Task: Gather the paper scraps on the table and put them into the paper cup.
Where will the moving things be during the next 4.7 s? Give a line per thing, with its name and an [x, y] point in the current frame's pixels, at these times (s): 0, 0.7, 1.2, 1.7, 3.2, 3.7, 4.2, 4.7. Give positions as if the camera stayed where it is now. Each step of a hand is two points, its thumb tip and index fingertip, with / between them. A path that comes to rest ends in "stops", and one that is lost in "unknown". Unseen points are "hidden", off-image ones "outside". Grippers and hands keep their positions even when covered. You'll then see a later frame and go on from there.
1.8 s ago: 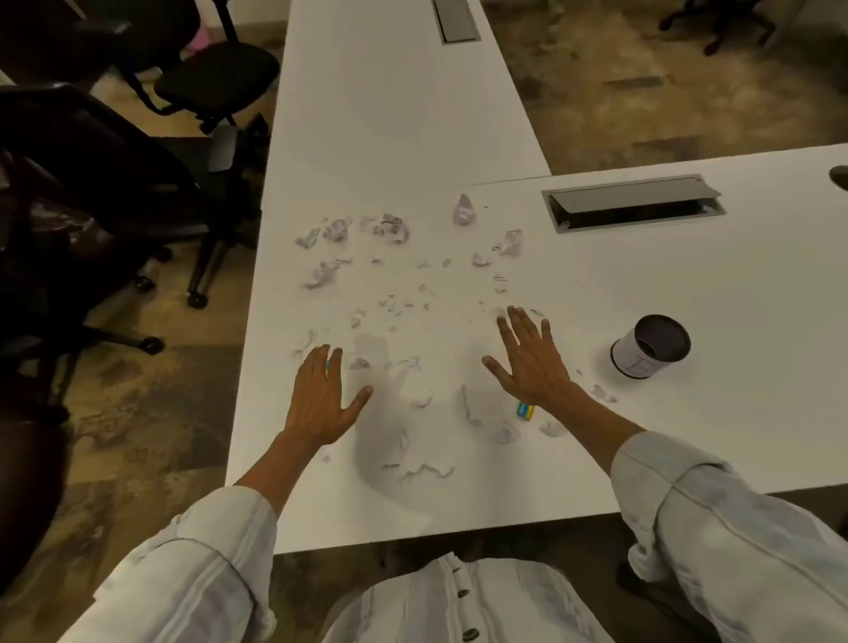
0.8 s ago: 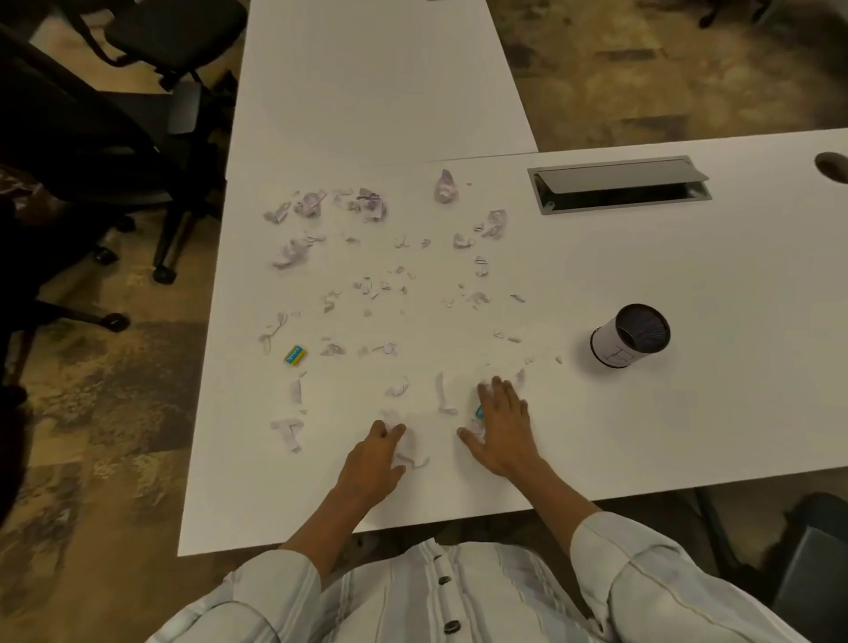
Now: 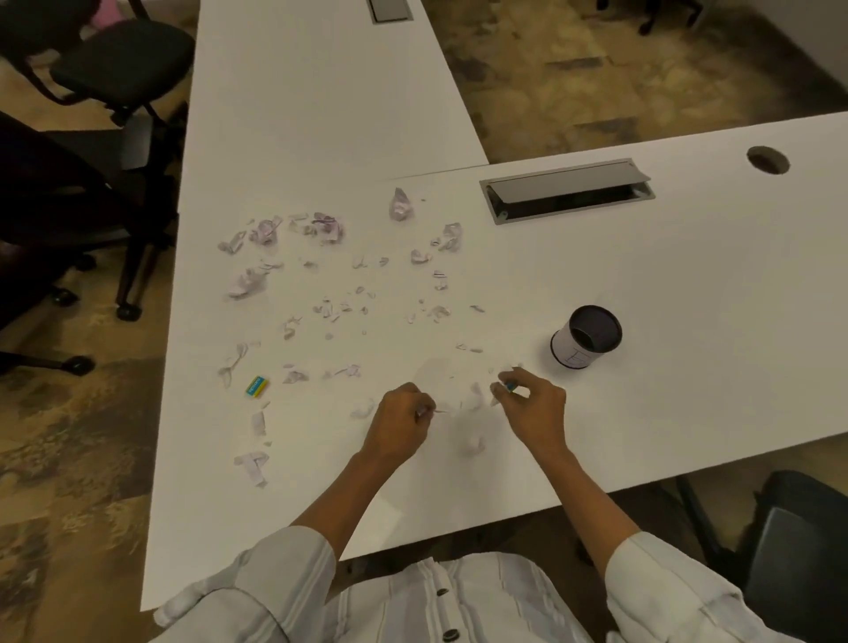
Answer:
blue and yellow eraser: [510, 384] [593, 340] hidden hidden hidden hidden hidden hidden
twisted paper strip: [431, 411] [598, 330] [594, 342] [594, 342] hidden hidden hidden hidden
small bunch of paper scraps: hidden hidden hidden hidden hidden hidden [408, 444] [573, 329]
small bunch of paper scraps: hidden hidden hidden hidden [317, 431] [324, 441] [362, 430] [402, 419]
left hand: [427, 411]/[433, 409] [589, 325]/[589, 323] [590, 329]/[581, 290] [414, 405]/[399, 386] [337, 462]/[292, 407] [331, 458]/[319, 409] [359, 503]/[362, 476] [391, 420]/[399, 429]
right hand: [499, 386]/[502, 380] [621, 323]/[629, 308] [642, 357]/[648, 347] [586, 373]/[599, 367] [362, 447]/[371, 387] [422, 458]/[389, 439] [421, 444]/[412, 440] [571, 321]/[571, 319]

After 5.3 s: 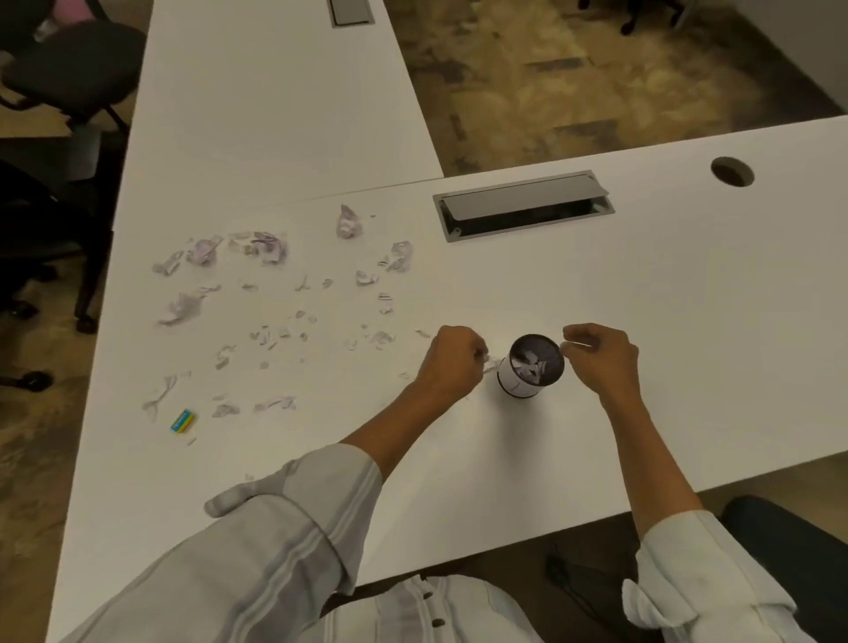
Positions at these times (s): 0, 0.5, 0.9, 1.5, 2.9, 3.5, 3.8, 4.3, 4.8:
elongated crumpled paper scrap: [182, 308] [182, 308] [182, 308] [182, 308] [182, 308] [182, 308] [182, 308] [232, 308] hidden
small bunch of paper scraps: [492, 365] [537, 366] [531, 364] hidden hidden hidden hidden hidden hidden
left hand: [475, 355]/[483, 356] [532, 358]/[535, 326] [419, 349]/[424, 331] [230, 434]/[169, 396] [223, 376]/[162, 354] [222, 346]/[169, 319] [183, 306]/[141, 283] [242, 324]/[217, 288] [254, 300]/[233, 278]
right hand: [566, 347]/[566, 332] [611, 390]/[614, 377] [491, 428]/[491, 413] [400, 394]/[398, 378] [458, 317]/[501, 318] [334, 303]/[376, 287] [369, 258]/[406, 238] [280, 317]/[305, 289] [261, 301]/[282, 278]

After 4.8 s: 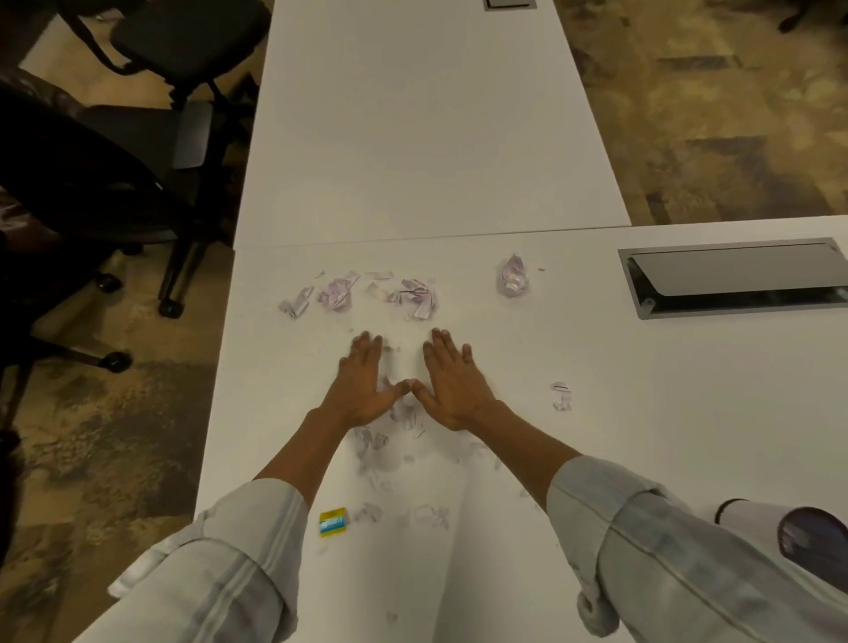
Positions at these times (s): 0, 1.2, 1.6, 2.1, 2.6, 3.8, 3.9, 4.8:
blue and yellow eraser: [333, 521] [333, 521] [333, 521] [333, 521] [399, 540] hidden hidden [800, 539]
handful of paper scraps: hidden [449, 459] [459, 477] [451, 468] [450, 482] [571, 525] [613, 530] outside
handful of paper scraps: hidden [413, 476] [413, 476] [413, 476] [409, 480] [465, 488] [499, 486] [788, 518]
left hand: [410, 380]/[376, 337] [452, 575]/[377, 470] [414, 635]/[335, 510] [435, 590]/[357, 513] [413, 570]/[399, 433] [469, 504]/[476, 483] [507, 505]/[513, 486] [825, 553]/[820, 537]
right hand: [414, 378]/[431, 341] [456, 480]/[482, 433] [548, 542]/[603, 494] [422, 522]/[484, 476] [454, 530]/[448, 420] [551, 515]/[552, 535] [592, 519]/[587, 528] outside

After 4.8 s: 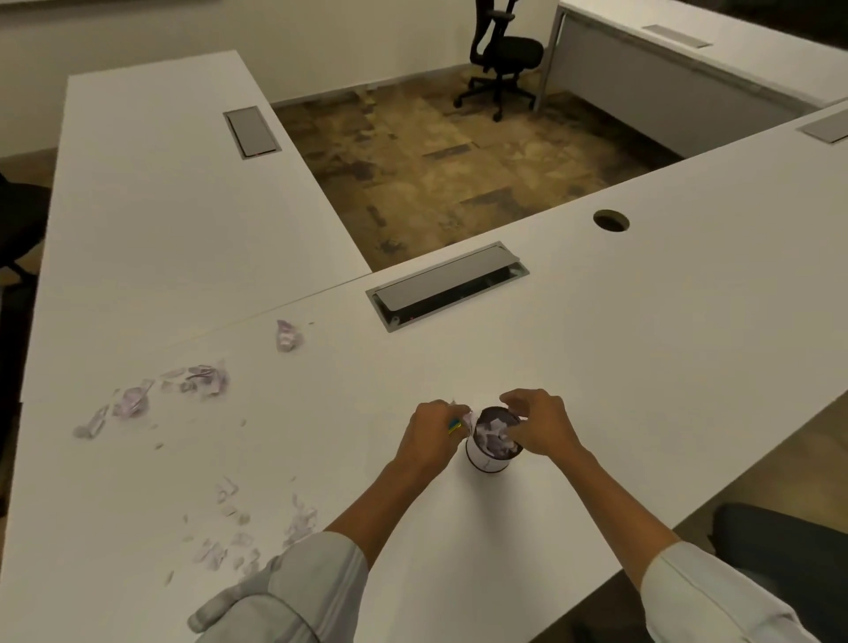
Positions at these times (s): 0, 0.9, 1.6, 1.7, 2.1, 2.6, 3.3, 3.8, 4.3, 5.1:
teardrop-shaped crumpled paper: [288, 335] [288, 335] [288, 335] [288, 335] [288, 335] [288, 334] [211, 369] hidden hidden hidden
crumpled printed paper wad: [205, 381] [205, 381] [205, 381] [205, 381] [205, 381] [205, 381] [206, 390] [222, 476] hidden hidden
small crumpled paper ball: [131, 402] [131, 402] [131, 402] [131, 402] [131, 402] [131, 402] [171, 396] hidden hidden hidden
handful of paper scraps: [461, 418] [494, 432] [494, 432] [494, 432] [494, 432] hidden hidden hidden hidden hidden
left hand: [469, 426]/[469, 418] [510, 448]/[507, 387] [276, 528]/[239, 479] [242, 535]/[196, 493] [141, 512]/[58, 497] [136, 426]/[63, 412] [178, 387]/[162, 361] [227, 470]/[209, 432] [227, 516]/[195, 467] [186, 445]/[158, 413]
right hand: [510, 438]/[504, 406] [568, 455]/[566, 435] [393, 509]/[390, 488] [375, 495]/[375, 471] [304, 391]/[328, 370] [284, 318]/[318, 312] [197, 364]/[211, 348] [206, 444]/[216, 427] [227, 482]/[235, 459] [187, 422]/[188, 398]

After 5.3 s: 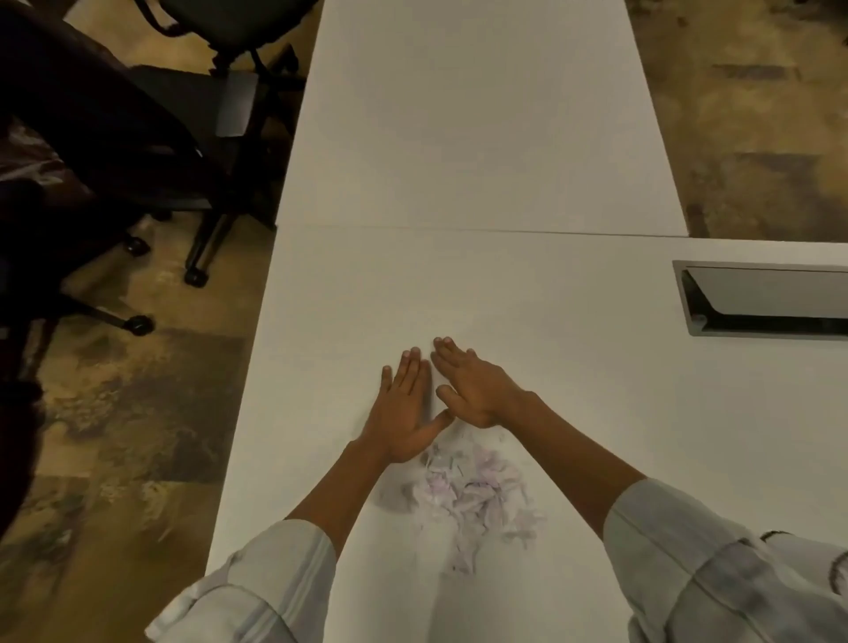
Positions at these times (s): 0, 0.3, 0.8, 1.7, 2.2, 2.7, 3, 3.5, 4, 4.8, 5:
handful of crumpled paper: [493, 493] [483, 528] [508, 518] [483, 514] [492, 510] [616, 518] [816, 581] outside outside outside outside
handful of crumpled paper: [447, 487] [455, 530] [462, 538] [457, 509] [470, 516] [524, 495] [674, 524] [843, 602] outside hidden hidden
left hand: [455, 408]/[426, 357] [476, 494]/[450, 432] [434, 540]/[366, 462] [481, 573]/[465, 498] [466, 539]/[472, 529] [529, 509]/[525, 493] [685, 542]/[677, 515] outside/[841, 603] outside outside [748, 533]/[757, 502]
right hand: [440, 384]/[437, 349] [462, 476]/[452, 424] [549, 478]/[546, 437] [476, 540]/[474, 482] [495, 527]/[489, 513] [616, 523]/[617, 515] [815, 584]/[818, 568] outside outside outside outside

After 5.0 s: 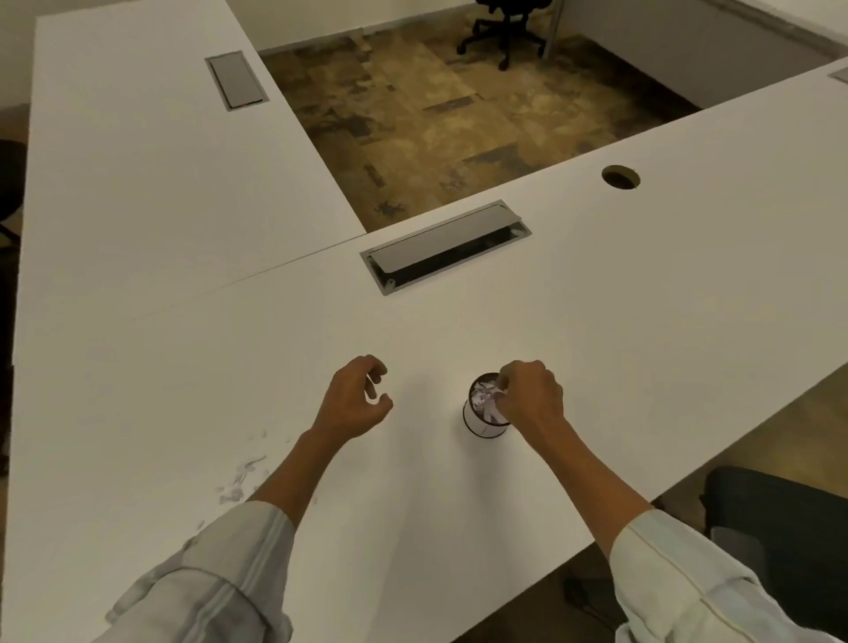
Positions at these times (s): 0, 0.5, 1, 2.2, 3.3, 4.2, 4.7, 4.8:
pinch of tiny paper scraps: hidden [296, 495] [296, 495] [286, 519] [264, 521] [350, 472] [503, 385] [504, 388]
pinch of tiny paper scraps: hidden hidden hidden hidden hidden [255, 511] [378, 438] [405, 425]
left hand: [386, 397]/[384, 375] [257, 480]/[222, 442] [241, 582]/[189, 504] [265, 593]/[227, 513] [242, 565]/[228, 511] [266, 509]/[267, 506] [385, 439]/[384, 438] [411, 426]/[410, 427]
right hand: [505, 393]/[502, 387] [362, 415]/[360, 396] [238, 460]/[231, 427] [271, 534]/[263, 487] [274, 538]/[234, 507] [319, 474]/[319, 468] [495, 388]/[494, 379] [501, 396]/[498, 375]

